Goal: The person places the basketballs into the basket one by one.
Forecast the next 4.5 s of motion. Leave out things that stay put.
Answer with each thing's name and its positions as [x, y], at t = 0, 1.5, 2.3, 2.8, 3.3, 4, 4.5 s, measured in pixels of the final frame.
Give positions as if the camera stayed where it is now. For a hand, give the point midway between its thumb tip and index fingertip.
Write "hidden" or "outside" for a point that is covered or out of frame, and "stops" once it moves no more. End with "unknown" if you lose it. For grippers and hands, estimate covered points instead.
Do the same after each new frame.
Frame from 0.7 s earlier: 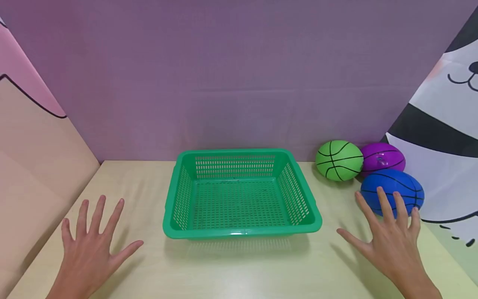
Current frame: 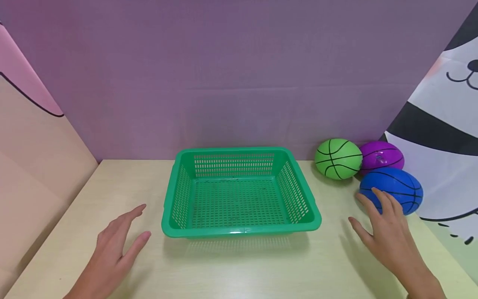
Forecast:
blue basketball: [391, 191] [393, 191] [388, 186] [387, 184] [387, 179] [388, 172] [384, 169]
left hand: [160, 216] [181, 215] stops
right hand: [359, 205] [390, 183] [385, 180] [385, 177] [387, 174] [389, 169] [386, 166]

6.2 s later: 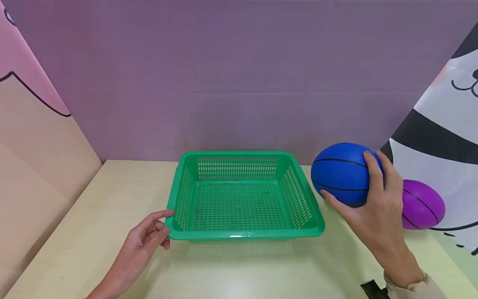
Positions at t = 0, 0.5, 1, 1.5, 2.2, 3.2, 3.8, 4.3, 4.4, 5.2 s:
blue basketball: [347, 174] [324, 177] [306, 182] [292, 188] [279, 198] [274, 205] stops
right hand: [349, 174] [329, 176] [310, 181] [297, 186] [283, 195] [277, 199] [282, 195] [313, 174] [319, 172] [346, 168]

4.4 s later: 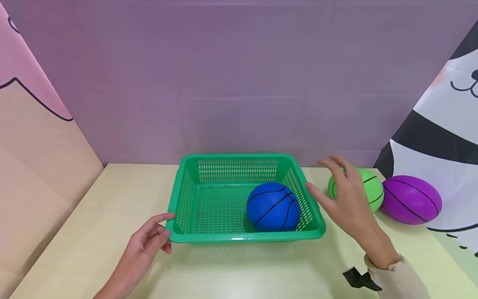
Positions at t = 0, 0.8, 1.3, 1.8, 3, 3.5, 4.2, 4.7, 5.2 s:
green basketball: [357, 190] [357, 190] [355, 190] [354, 188] [348, 185] [345, 178] [337, 172] [331, 170] [324, 169]
right hand: [319, 174] [346, 169] [345, 177] [346, 180] [343, 179] [341, 174] [335, 171] [329, 169] [322, 169]

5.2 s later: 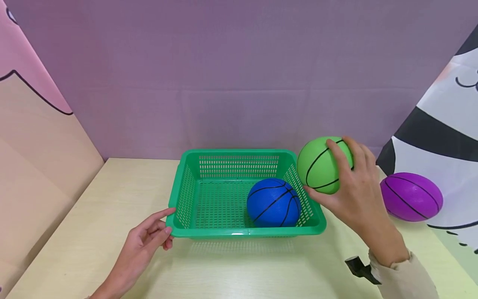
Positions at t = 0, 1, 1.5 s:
green basketball: [326, 166] [288, 166] [271, 169]
right hand: [324, 166] [288, 169] [270, 173]

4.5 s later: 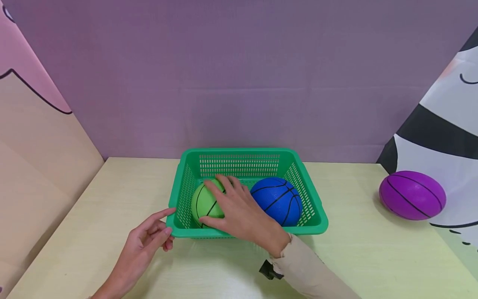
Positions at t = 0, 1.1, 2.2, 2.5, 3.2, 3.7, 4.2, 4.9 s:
right hand: [212, 198] [233, 193] [304, 169] [326, 159] [374, 157] [396, 165] [409, 175] [401, 179]

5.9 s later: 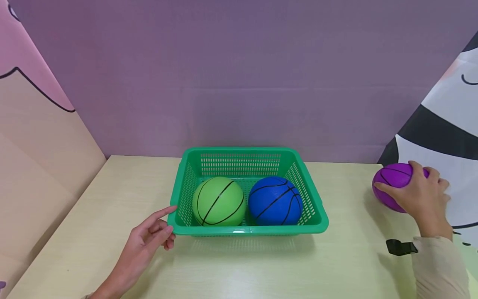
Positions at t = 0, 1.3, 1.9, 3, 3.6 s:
purple basketball: [403, 188] [352, 163] [333, 153] [289, 144] [260, 149]
right hand: [398, 172] [353, 154] [333, 145] [289, 139] [260, 146]

